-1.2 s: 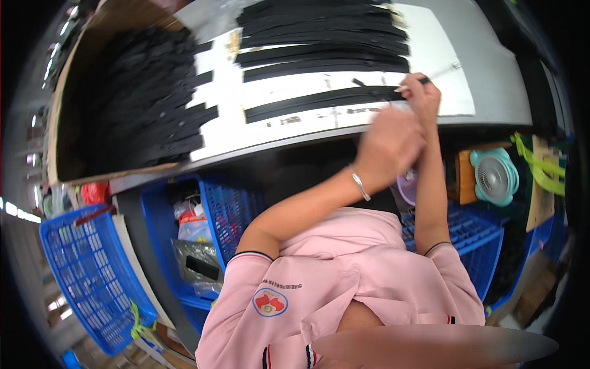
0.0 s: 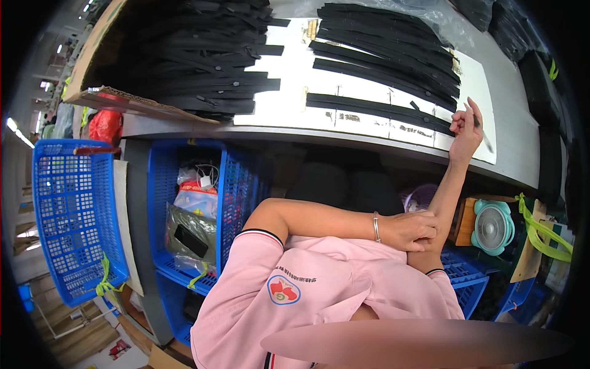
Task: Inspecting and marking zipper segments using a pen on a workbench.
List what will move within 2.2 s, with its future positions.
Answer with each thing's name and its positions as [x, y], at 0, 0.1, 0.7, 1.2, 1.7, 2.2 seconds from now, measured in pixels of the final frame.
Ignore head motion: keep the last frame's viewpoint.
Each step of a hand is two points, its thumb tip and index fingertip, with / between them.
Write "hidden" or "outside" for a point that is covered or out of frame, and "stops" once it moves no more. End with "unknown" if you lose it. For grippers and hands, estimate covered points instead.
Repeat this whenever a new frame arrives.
marking pen: [473, 116] [466, 116] [426, 85] [428, 87] [412, 129] [419, 156]
black zipper segment: [383, 110] [384, 110] [385, 67] hidden hidden hidden
black zipper segment: hidden hidden [217, 80] [207, 80] [274, 95] [370, 105]
left hand: [424, 248]/[425, 241] [422, 251]/[423, 243] [271, 97]/[279, 83] [258, 86]/[257, 79] [339, 98]/[339, 89] [360, 123]/[359, 99]
right hand: [470, 111]/[464, 104] [459, 110]/[458, 101] [412, 79]/[429, 61] [420, 76]/[434, 61] [405, 111]/[419, 99] [411, 140]/[426, 124]

